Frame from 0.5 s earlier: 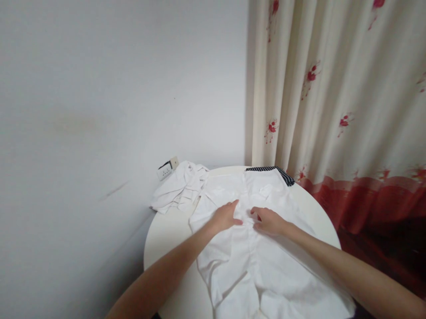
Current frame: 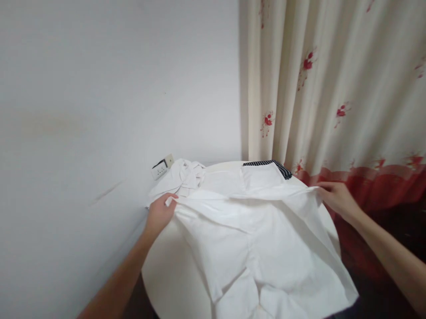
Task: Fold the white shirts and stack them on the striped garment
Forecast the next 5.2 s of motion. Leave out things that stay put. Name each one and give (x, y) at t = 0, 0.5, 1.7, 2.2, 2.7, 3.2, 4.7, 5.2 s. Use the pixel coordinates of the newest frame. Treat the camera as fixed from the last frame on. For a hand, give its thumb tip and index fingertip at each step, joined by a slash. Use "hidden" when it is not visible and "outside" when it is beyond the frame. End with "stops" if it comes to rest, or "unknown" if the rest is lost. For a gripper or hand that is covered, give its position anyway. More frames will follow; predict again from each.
left hand: (174, 201)/(177, 199) (185, 224)/(189, 211) (166, 207)/(173, 199) (213, 219)/(214, 206) (239, 191)/(237, 184) (234, 192)/(234, 186) (220, 189)/(218, 183) (204, 186)/(208, 184)
right hand: (315, 189)/(309, 191) (334, 212)/(330, 207) (323, 194)/(320, 190) (278, 214)/(278, 203) (246, 185)/(246, 178) (231, 176)/(236, 171) (231, 179)/(232, 173) (247, 176)/(246, 171)

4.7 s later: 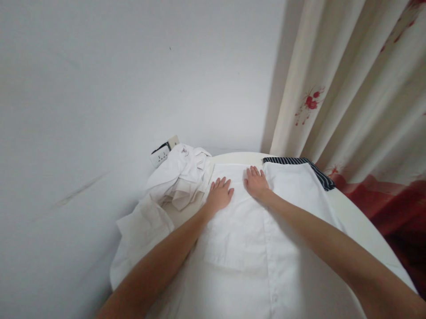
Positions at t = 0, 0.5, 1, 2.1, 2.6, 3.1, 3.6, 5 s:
left hand: (232, 189)/(230, 180) (213, 184)/(217, 181) (204, 186)/(207, 188) (234, 195)/(231, 183) (234, 195)/(232, 183) (238, 204)/(239, 188) (260, 306)/(274, 277) outside
right hand: (246, 179)/(248, 169) (270, 180)/(268, 171) (264, 190)/(261, 182) (290, 172)/(295, 165) (260, 173)/(263, 164) (257, 205)/(253, 191) (284, 274)/(271, 244) outside

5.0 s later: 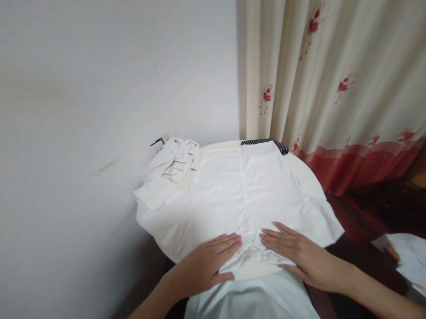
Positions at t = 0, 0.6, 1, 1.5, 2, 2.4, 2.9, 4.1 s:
left hand: (233, 279)/(246, 245) (217, 260)/(236, 254) (223, 288)/(237, 254) (243, 292)/(248, 243) (194, 238)/(205, 220) (154, 211)/(159, 197) (169, 189)/(174, 188) (181, 228)/(172, 211)
right hand: (279, 269)/(259, 243) (287, 258)/(262, 249) (292, 288)/(265, 255) (262, 259)/(247, 233) (262, 262)/(249, 233) (260, 238)/(251, 217) (233, 218)/(226, 209) (278, 135)/(273, 135)

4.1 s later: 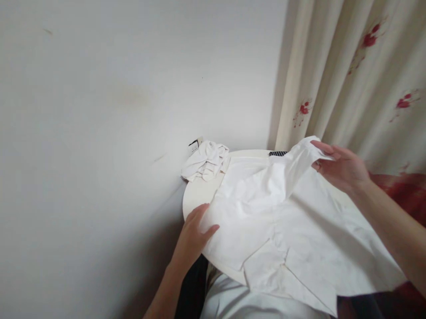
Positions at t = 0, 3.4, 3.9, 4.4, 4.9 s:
left hand: (213, 223)/(207, 205) (222, 193)/(223, 192) (234, 213)/(232, 198) (216, 203)/(217, 194) (217, 242)/(225, 227)
right hand: (325, 148)/(319, 148) (314, 162)/(311, 156) (308, 163)/(304, 160) stops

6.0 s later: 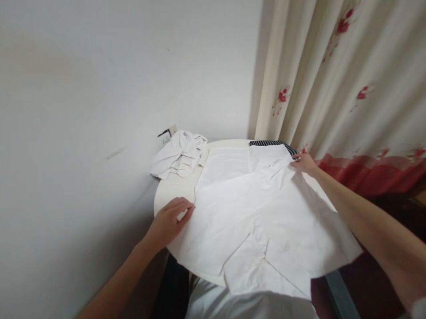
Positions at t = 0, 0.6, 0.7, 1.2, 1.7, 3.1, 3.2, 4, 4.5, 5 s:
left hand: (192, 209)/(193, 211) (200, 187)/(198, 190) (200, 187)/(198, 190) (197, 187)/(194, 190) (218, 205)/(222, 192) (194, 245)/(205, 224) (191, 255)/(201, 234) (192, 233)/(196, 235) (246, 195)/(246, 184) (245, 197)/(247, 185)
right hand: (291, 164)/(291, 158) (287, 165)/(290, 166) (287, 166)/(289, 166) (287, 160)/(288, 161) (274, 159)/(273, 154) unknown

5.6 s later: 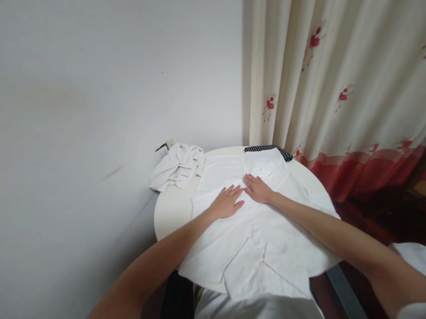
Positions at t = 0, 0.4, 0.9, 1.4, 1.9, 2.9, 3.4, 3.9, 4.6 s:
white collared long-sleeved shirt: (251, 215) (251, 215) (251, 215) (251, 215) (251, 215) (253, 214) (250, 212) (254, 212) (262, 213)
left hand: (243, 202)/(244, 190) (243, 202)/(243, 189) (225, 203)/(226, 191) (215, 198)/(213, 184) (245, 198)/(246, 187) (244, 196)/(245, 187) stops
right hand: (245, 187)/(244, 177) (246, 188)/(245, 180) (247, 189)/(245, 181) (246, 188)/(244, 180) (247, 186)/(245, 180) (312, 184)/(307, 184) (338, 206)/(328, 198) unknown

